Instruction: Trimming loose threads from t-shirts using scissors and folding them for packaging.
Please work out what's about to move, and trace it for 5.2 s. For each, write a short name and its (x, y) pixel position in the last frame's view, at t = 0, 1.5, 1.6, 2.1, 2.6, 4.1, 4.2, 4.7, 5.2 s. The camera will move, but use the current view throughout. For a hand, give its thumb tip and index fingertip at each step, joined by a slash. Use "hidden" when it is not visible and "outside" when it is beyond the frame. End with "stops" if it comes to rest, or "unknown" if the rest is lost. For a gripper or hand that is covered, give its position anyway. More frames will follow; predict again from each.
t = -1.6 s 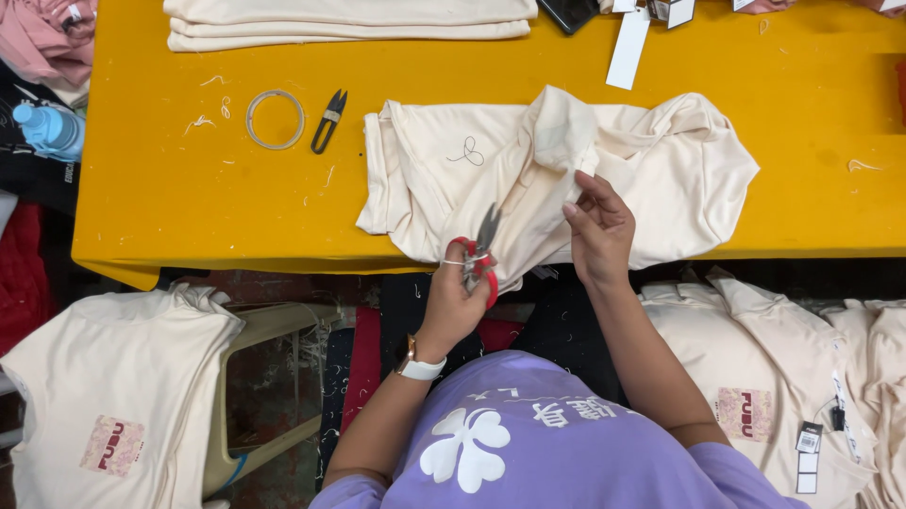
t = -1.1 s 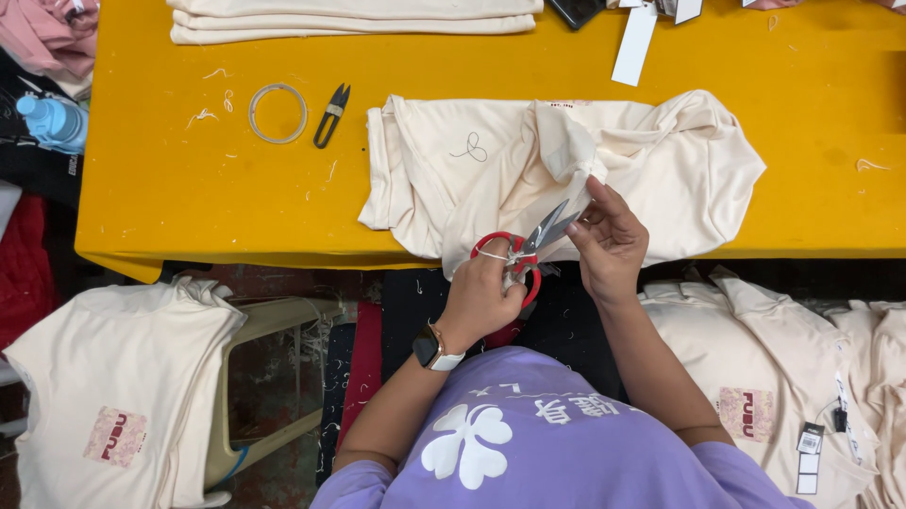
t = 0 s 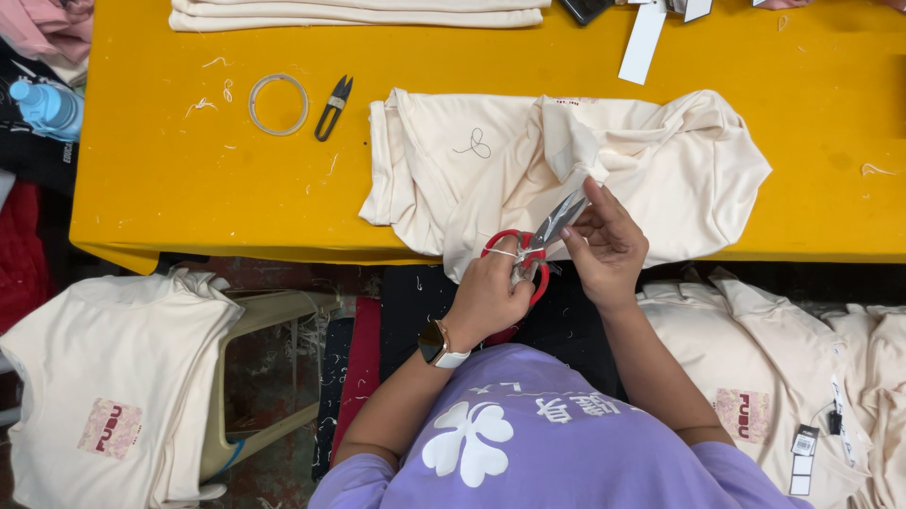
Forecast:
red-handled scissors: (534, 249) (499, 241) (500, 248) (499, 251) (515, 264) (534, 258) (531, 255) (498, 254) (498, 254)
left hand: (523, 282)/(523, 254) (504, 275)/(514, 236) (505, 278)/(513, 238) (507, 269)/(501, 248) (506, 294)/(502, 270) (520, 294)/(523, 267) (522, 290)/(525, 263) (513, 284)/(499, 249) (506, 283)/(497, 251)
right hand: (561, 228)/(595, 180) (583, 202)/(586, 184) (580, 200)/(586, 175) (557, 216)/(569, 175) (553, 229)/(586, 175) (557, 236)/(588, 188) (557, 235)/(587, 186) (559, 219)/(596, 155) (551, 218)/(563, 189)

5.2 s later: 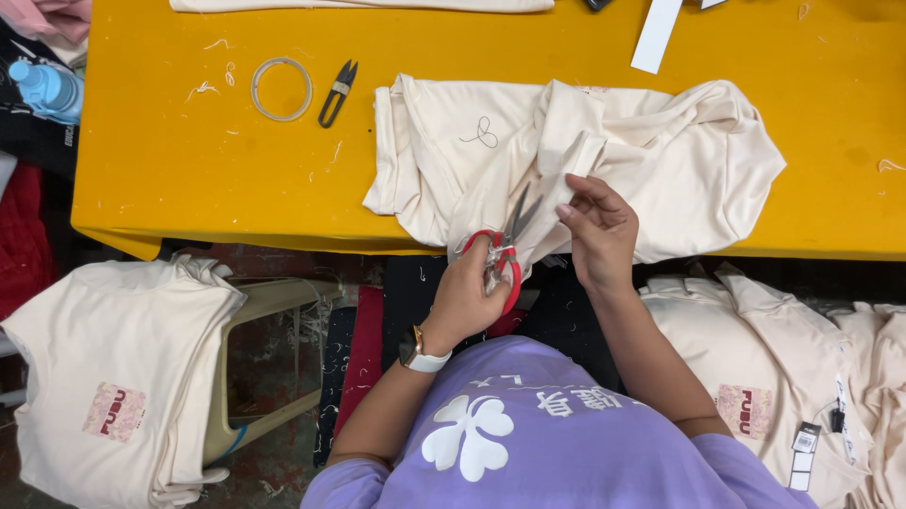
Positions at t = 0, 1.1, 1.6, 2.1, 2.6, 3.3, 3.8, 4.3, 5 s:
red-handled scissors: (504, 246) (501, 242) (490, 240) (517, 248) (523, 249) (497, 242) (491, 239) (497, 245) (504, 266)
left hand: (511, 276)/(503, 243) (509, 272)/(510, 236) (512, 266)/(503, 235) (511, 283)/(505, 258) (510, 284)/(512, 261) (504, 271)/(507, 237) (512, 262)/(499, 236) (513, 276)/(496, 246) (494, 298)/(493, 271)
right hand: (559, 210)/(572, 180) (560, 216)/(589, 167) (561, 204)/(565, 182) (552, 221)/(576, 180) (553, 222)/(578, 182) (554, 217)/(582, 166) (569, 202)/(580, 188) (532, 224)/(544, 185) (546, 226)/(568, 182)

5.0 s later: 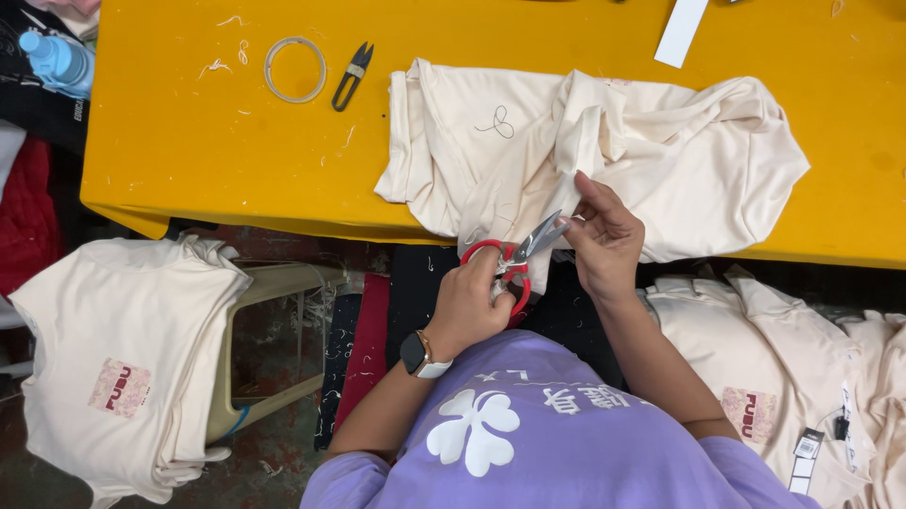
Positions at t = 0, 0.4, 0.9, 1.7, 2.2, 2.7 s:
red-handled scissors: (515, 260) (524, 252) (528, 252) (532, 249) (354, 173) (302, 164)
left hand: (503, 292)/(503, 265) (511, 288)/(510, 259) (512, 290)/(514, 266) (515, 285)/(522, 252) (363, 201)/(344, 189) (401, 224)/(395, 239)
right hand: (559, 221)/(584, 177) (557, 224)/(587, 179) (565, 223)/(591, 184) (559, 225)/(589, 180) (710, 204)/(742, 156) (823, 235)/(821, 221)

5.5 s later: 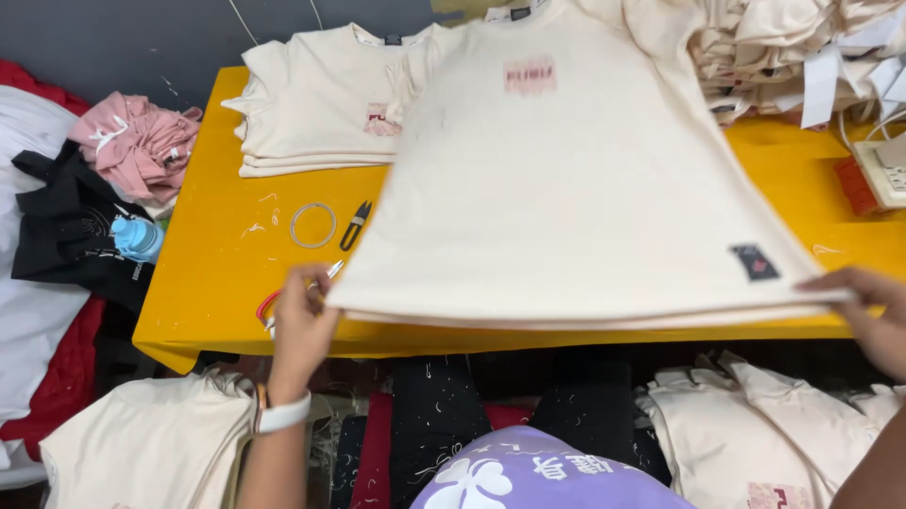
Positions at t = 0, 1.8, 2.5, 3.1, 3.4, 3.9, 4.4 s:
cream FUBU t-shirt: (552, 170) (542, 200) (542, 200) (537, 197) (538, 185) (536, 201) (531, 191)
left hand: (342, 292)/(329, 277) (441, 201)/(439, 183) (293, 365)/(295, 389) (373, 176)/(369, 174) (387, 106)/(388, 93) (364, 110)/(361, 112) (357, 148)/(356, 133)

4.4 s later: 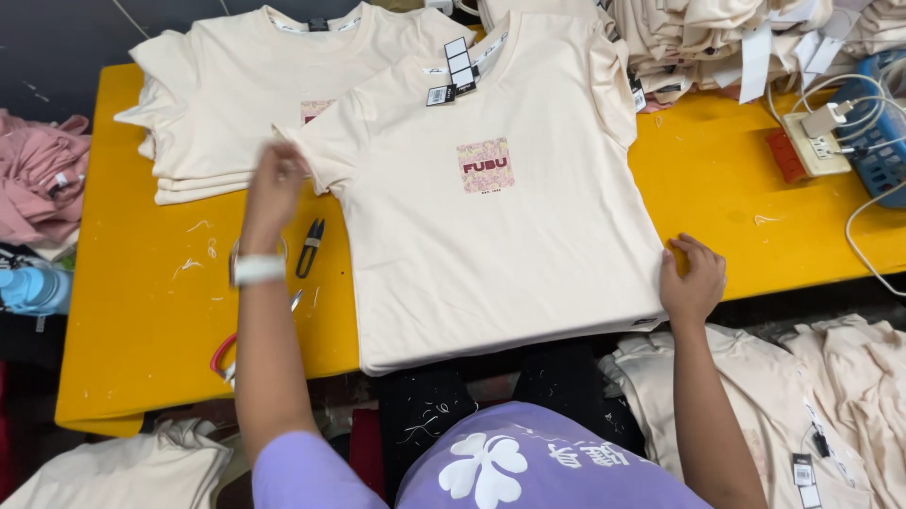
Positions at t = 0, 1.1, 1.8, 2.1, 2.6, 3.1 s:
cream FUBU t-shirt: (495, 198) (512, 238) (506, 238) stops
left hand: (299, 175)/(294, 157) (391, 429)/(390, 411) unknown
right hand: (669, 250)/(674, 242) (660, 343)/(666, 328) unknown

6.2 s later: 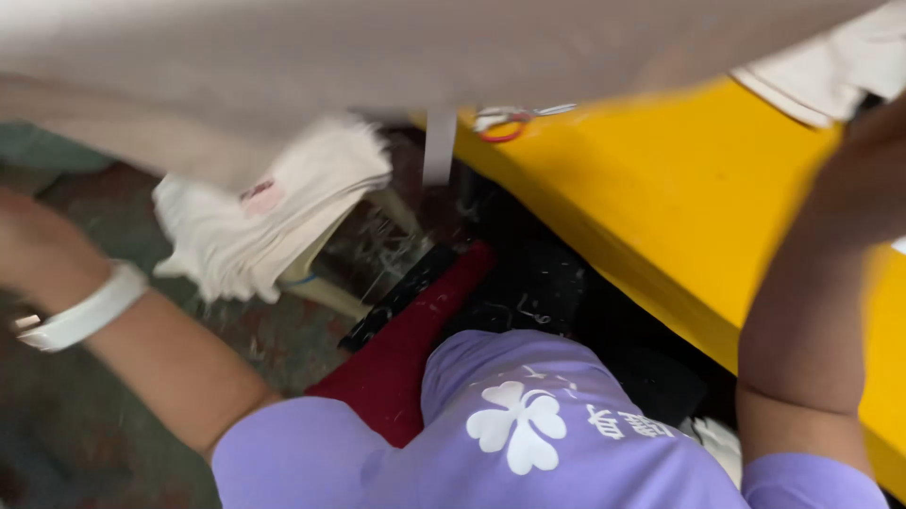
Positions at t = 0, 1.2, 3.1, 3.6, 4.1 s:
cream FUBU t-shirt: (411, 57) (314, 165) stops
left hand: outside/(16, 155) (187, 295)/(178, 294) outside outside (832, 228)/(863, 158)
right hand: (636, 182)/(587, 165) (387, 166)/(381, 149) unknown

